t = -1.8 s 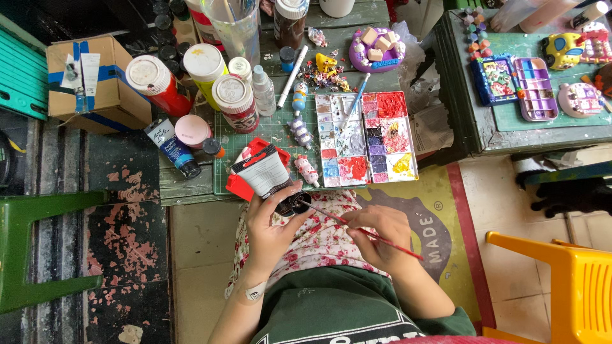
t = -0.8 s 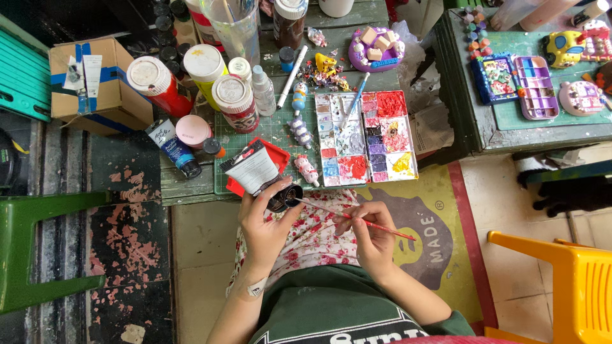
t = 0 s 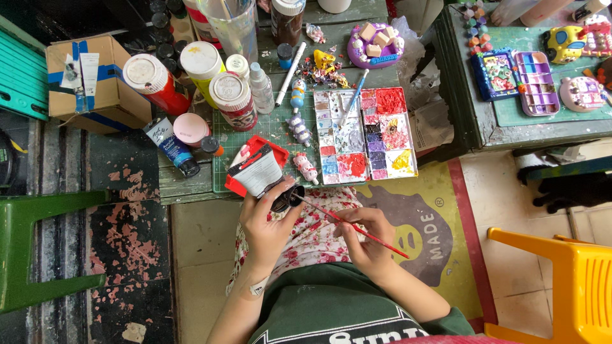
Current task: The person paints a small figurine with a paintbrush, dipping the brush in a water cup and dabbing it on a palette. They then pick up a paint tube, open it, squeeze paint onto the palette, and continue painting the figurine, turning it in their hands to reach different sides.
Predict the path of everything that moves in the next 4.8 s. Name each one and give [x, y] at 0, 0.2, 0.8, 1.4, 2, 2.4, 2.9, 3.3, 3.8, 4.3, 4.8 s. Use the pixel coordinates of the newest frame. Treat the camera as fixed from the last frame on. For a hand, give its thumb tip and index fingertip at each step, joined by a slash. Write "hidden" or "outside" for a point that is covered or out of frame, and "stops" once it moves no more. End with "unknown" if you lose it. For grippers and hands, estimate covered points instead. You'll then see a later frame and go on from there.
red-handled paintbrush: [351, 226] [351, 225] [362, 205] [429, 151] [424, 157] [402, 171] [438, 180] [424, 194] [408, 178] [404, 173] [400, 175]
black and silver paint tube: [260, 174] [259, 173] [257, 171] [249, 162] [250, 162] [344, 176] [414, 174] [397, 186] [386, 187] stops
black tube cap: [295, 195] [295, 195] [290, 195] [278, 190] [281, 191] [339, 213] [322, 200] [344, 209] [333, 203] stops
left hand: [302, 201]/[287, 181] [304, 202]/[287, 181] [302, 202]/[284, 179] [291, 200]/[277, 175] [293, 200]/[280, 175] [343, 232]/[351, 205] [334, 220]/[330, 187] [356, 228]/[343, 199] [339, 199]/[344, 191] [335, 201]/[337, 190] [343, 216]/[329, 192]
right hand: [344, 222]/[352, 215] [345, 222]/[350, 215] [369, 205]/[367, 202] [429, 146]/[431, 145] [420, 158]/[423, 154] [406, 163]/[399, 158] [422, 164]/[423, 153] [408, 177]/[401, 167] [397, 180]/[389, 173] [402, 181]/[395, 172] [395, 181]/[386, 173]

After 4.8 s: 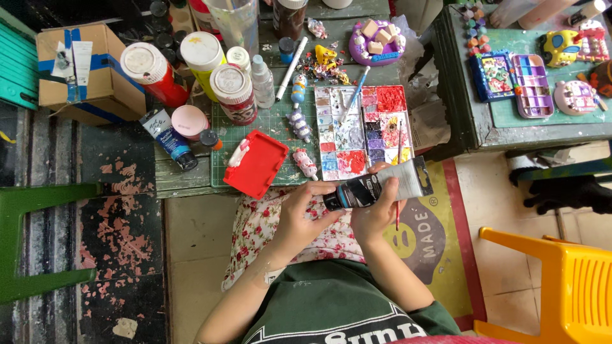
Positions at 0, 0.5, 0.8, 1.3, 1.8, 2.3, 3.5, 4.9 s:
red-handled paintbrush: [399, 174] [388, 183] [391, 172] [385, 192] [376, 178] [403, 155] [432, 139] [439, 148]
black and silver paint tube: [382, 185] [373, 180] [375, 182] [366, 200] [345, 196] [156, 175] [150, 174] [173, 102]
black tube cap: [332, 201] [331, 196] [330, 199] [323, 206] [301, 201] [155, 208] [150, 209] hidden
left hand: [342, 213]/[329, 189] [336, 206]/[336, 195] [336, 206]/[334, 181] [330, 222]/[325, 206] [307, 214]/[301, 198] [169, 201]/[149, 203] [161, 205]/[139, 211] [221, 161]/[197, 155]
right hand: [394, 179]/[385, 172] [386, 174]/[373, 167] [390, 176]/[375, 170] [380, 197]/[371, 188] [359, 188]/[359, 186] [432, 185]/[413, 158] [421, 133]/[423, 134] [429, 140]/[431, 139]

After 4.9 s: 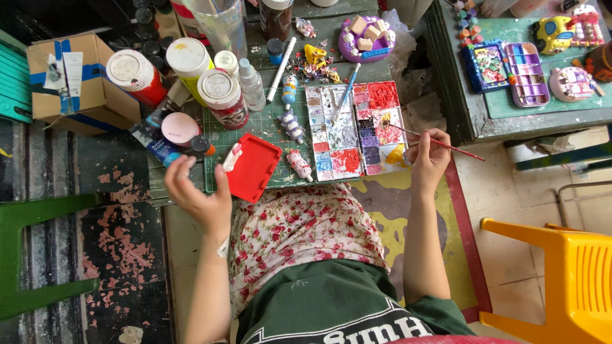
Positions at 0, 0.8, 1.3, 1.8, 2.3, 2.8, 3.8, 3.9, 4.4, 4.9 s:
red-handled paintbrush: [435, 141] [434, 137] [430, 139] [441, 163] [428, 135] [426, 136] [426, 128] [424, 128] [433, 162] [395, 216]
pink and white figurine: [298, 165] [298, 165] [298, 165] [298, 173] [275, 180] [283, 185] [275, 188] [277, 187] [295, 190] [304, 204]
left hand: [217, 166]/[192, 161] [311, 189]/[283, 145] [314, 183]/[289, 142] [310, 189]/[286, 154] [294, 197]/[261, 162] [297, 208]/[272, 167] [285, 213]/[261, 165] [289, 212]/[262, 166] [313, 217]/[279, 173] [326, 227]/[283, 191]
right hand: [425, 134]/[427, 133] [420, 127]/[425, 130] [414, 132]/[420, 131] [416, 146]/[419, 146] [404, 127]/[410, 127] [401, 129]/[406, 127] [401, 123]/[408, 121] [400, 124]/[407, 122] [394, 145]/[396, 147] [346, 214]/[359, 210]

